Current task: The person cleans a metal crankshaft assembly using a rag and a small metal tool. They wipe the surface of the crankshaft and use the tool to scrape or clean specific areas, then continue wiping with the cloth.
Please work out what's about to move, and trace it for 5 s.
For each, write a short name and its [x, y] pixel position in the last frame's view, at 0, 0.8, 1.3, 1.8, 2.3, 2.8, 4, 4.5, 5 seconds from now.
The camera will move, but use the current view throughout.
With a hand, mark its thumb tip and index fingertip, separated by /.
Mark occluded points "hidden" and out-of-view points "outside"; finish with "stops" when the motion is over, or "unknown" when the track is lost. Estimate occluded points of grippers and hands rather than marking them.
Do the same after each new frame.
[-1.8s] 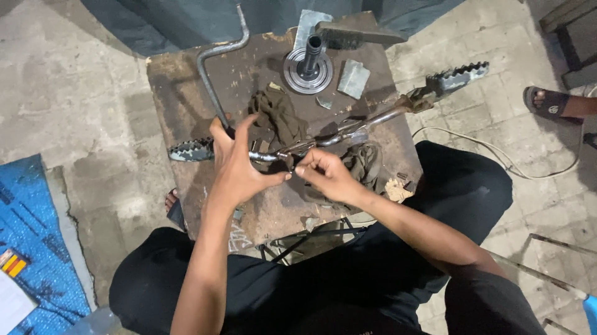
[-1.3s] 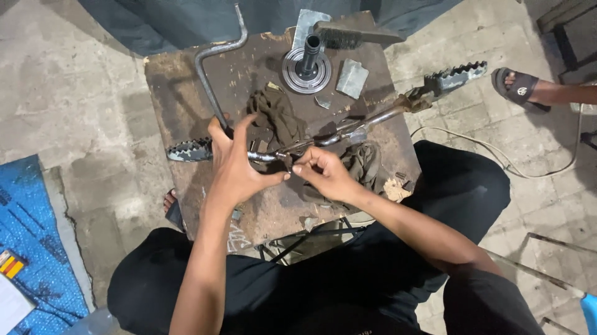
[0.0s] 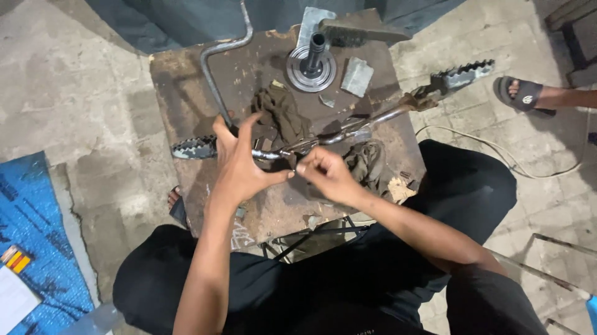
small thin metal tool: [298, 164] [298, 158] [297, 158] [297, 157] [298, 155] [299, 155] [301, 156] [306, 168] [312, 179]
right hand: [300, 170]/[301, 170] [299, 164]/[301, 164] [299, 163]/[302, 164] [298, 161]/[302, 167] [301, 158]/[305, 167] [302, 158]/[308, 167] [305, 159]/[312, 166] [306, 175]/[294, 158] [304, 187]/[289, 169]

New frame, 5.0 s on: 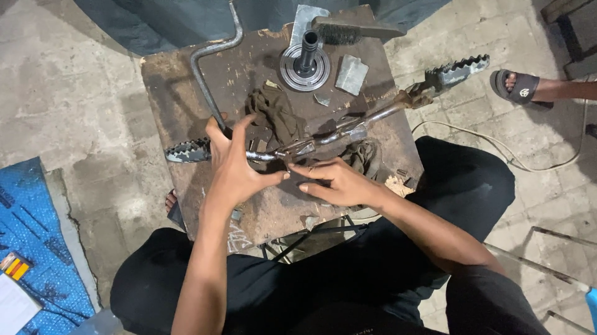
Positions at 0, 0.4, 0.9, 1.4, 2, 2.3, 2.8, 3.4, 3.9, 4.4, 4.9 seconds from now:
small thin metal tool: [310, 179] [312, 163] [303, 153] [301, 160] [297, 167] stops
right hand: [302, 187]/[286, 169] [313, 161]/[298, 158] [311, 154]/[303, 152] [310, 163]/[302, 158] [301, 169]/[302, 171] stops

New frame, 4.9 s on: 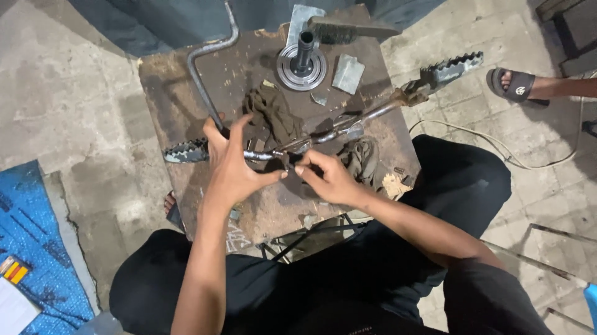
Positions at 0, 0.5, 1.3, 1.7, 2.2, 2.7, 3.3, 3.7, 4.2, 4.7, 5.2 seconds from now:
small thin metal tool: [294, 165] [294, 166] [294, 164] [297, 160] [297, 158] [308, 159] [304, 157] [296, 163] [318, 149] [296, 162] [295, 163]
crumpled gray-brown rag: [355, 161] [355, 161] [355, 161] [355, 161] [355, 161] [355, 161] [351, 156] [344, 155] [317, 171] [340, 154] [337, 158]
right hand: [299, 169]/[302, 173] [298, 168]/[302, 174] [298, 167]/[302, 171] [300, 164]/[303, 167] [299, 163]/[302, 166] [300, 169]/[302, 158] [298, 161]/[297, 160] [294, 167]/[287, 167] [312, 157]/[312, 157] [296, 165]/[291, 164] [301, 166]/[307, 179]

